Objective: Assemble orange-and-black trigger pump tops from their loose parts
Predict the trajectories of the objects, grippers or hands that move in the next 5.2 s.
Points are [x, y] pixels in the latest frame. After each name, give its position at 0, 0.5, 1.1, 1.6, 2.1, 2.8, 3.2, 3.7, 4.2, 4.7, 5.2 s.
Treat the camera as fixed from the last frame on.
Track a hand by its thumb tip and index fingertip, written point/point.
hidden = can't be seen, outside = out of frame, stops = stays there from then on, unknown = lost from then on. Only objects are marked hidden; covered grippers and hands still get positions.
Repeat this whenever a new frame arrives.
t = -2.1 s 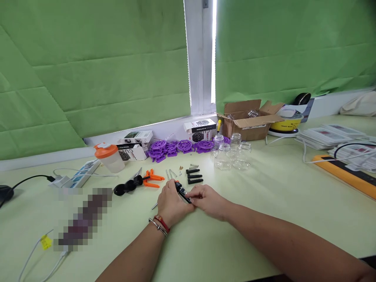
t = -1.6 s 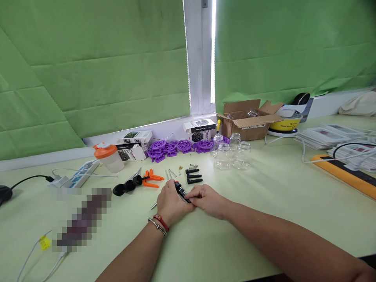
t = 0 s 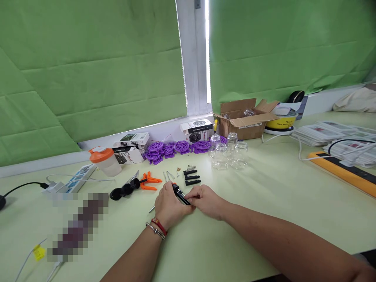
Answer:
black pump body with metal rod: [174, 190] [174, 189] [175, 190] [175, 190] [175, 189] [170, 190] [168, 190] [167, 194] [164, 190] hidden hidden
black plastic nozzle tube: [183, 199] [183, 198] [183, 199] [184, 199] [184, 200] [178, 204] [178, 204] [187, 198] [196, 189] stops
left hand: [192, 205]/[176, 189] [192, 205]/[177, 188] [192, 205]/[176, 187] [192, 205]/[176, 188] [193, 208]/[176, 187] [188, 215]/[171, 188] [187, 214]/[170, 188] [182, 200]/[164, 183] [174, 195]/[161, 182] [181, 196]/[173, 180] [181, 196]/[174, 181]
right hand: [191, 201]/[182, 199] [192, 199]/[184, 198] [191, 198]/[185, 201] [190, 197]/[186, 204] [195, 197]/[189, 197] [189, 195]/[186, 193] [182, 189]/[179, 187] [189, 199]/[188, 204] [204, 174]/[201, 172] [198, 170]/[196, 171] [195, 172]/[194, 171]

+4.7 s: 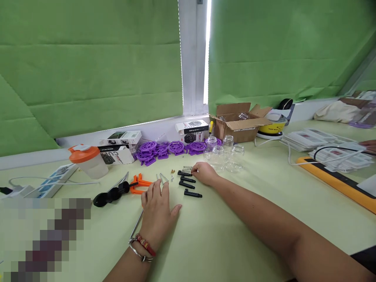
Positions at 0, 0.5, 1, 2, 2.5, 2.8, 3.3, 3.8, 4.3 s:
left hand: [176, 203]/[168, 184] [176, 203]/[168, 185] [176, 203]/[169, 187] [179, 202]/[182, 189] [183, 203]/[185, 196] [182, 203]/[186, 199] [181, 202]/[185, 202] stops
right hand: [193, 173]/[191, 174] [190, 175]/[189, 174] [196, 174]/[192, 174] [193, 199]/[195, 197] [194, 200]/[192, 201] [190, 197]/[185, 197] [194, 191]/[191, 188] [194, 192]/[193, 189] [186, 192]/[185, 200]

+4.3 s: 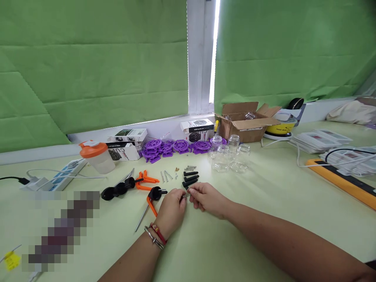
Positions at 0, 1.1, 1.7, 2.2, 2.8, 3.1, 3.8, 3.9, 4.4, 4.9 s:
small metal spring: [187, 194] [195, 167] [193, 167] [193, 164] hidden hidden hidden hidden hidden hidden
left hand: [184, 198]/[188, 200] [186, 194]/[185, 184] [188, 197]/[189, 188] stops
right hand: [190, 189]/[189, 197] [199, 167]/[197, 169] [197, 167]/[196, 168] unknown

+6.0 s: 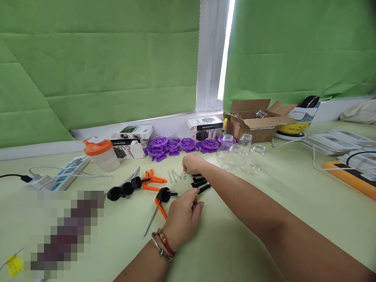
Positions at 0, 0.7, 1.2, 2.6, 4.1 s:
black pump body with metal rod: [164, 195] [164, 195] [164, 195] [173, 198] [172, 210]
orange trigger lever: [160, 207] [160, 207] [160, 207] [169, 223] [160, 217]
left hand: [200, 203]/[201, 192] [200, 203]/[201, 194] [200, 203]/[201, 193] [170, 206]/[169, 202] [168, 218]/[174, 214]
right hand: [190, 171]/[186, 170] [189, 172]/[187, 172] [197, 168]/[191, 168] [187, 191]/[187, 199] [170, 179]/[172, 183]

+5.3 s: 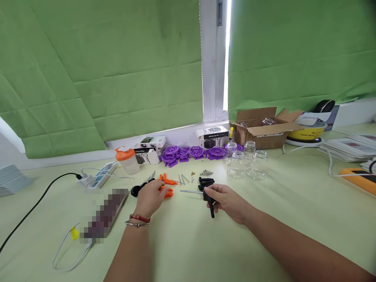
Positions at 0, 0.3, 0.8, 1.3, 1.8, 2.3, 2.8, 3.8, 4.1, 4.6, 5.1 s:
black pump body with metal rod: [209, 195] [199, 211] [152, 216] [150, 207] [146, 206] [146, 206] [146, 206] [150, 205] stops
left hand: [169, 189]/[168, 191] [200, 226]/[205, 204] [152, 224]/[157, 210] [146, 212]/[150, 198] [194, 230]/[193, 198] [191, 233]/[190, 200] [191, 229]/[190, 199] [158, 196]/[153, 191] [156, 204]/[149, 202] [156, 207]/[150, 209] [157, 207]/[150, 211]
right hand: [205, 189]/[206, 197] [194, 218]/[192, 208] [198, 249]/[185, 225] [207, 235]/[195, 221] [227, 211]/[222, 192] [225, 212]/[225, 187] [225, 212]/[225, 188] unknown

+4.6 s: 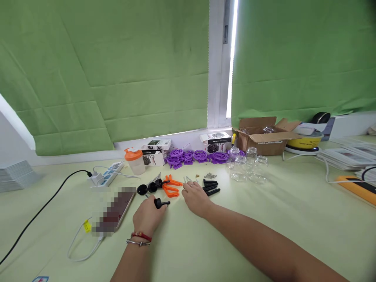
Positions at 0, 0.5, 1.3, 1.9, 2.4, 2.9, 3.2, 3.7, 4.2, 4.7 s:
black pump body with metal rod: [158, 203] [158, 204] [176, 203] [190, 204] stops
small brass fitting: hidden hidden [197, 175] [219, 192] [218, 200] stops
left hand: [164, 204]/[158, 207] [165, 204]/[158, 208] [181, 206]/[181, 196] [198, 195]/[197, 196] stops
right hand: [187, 196]/[186, 196] [202, 177]/[198, 178] [201, 174]/[199, 175] [218, 191]/[222, 195] [218, 199]/[220, 196] [217, 197]/[219, 197] [217, 197]/[218, 198] [218, 198]/[219, 199] [217, 197]/[219, 201] [217, 193]/[220, 202]

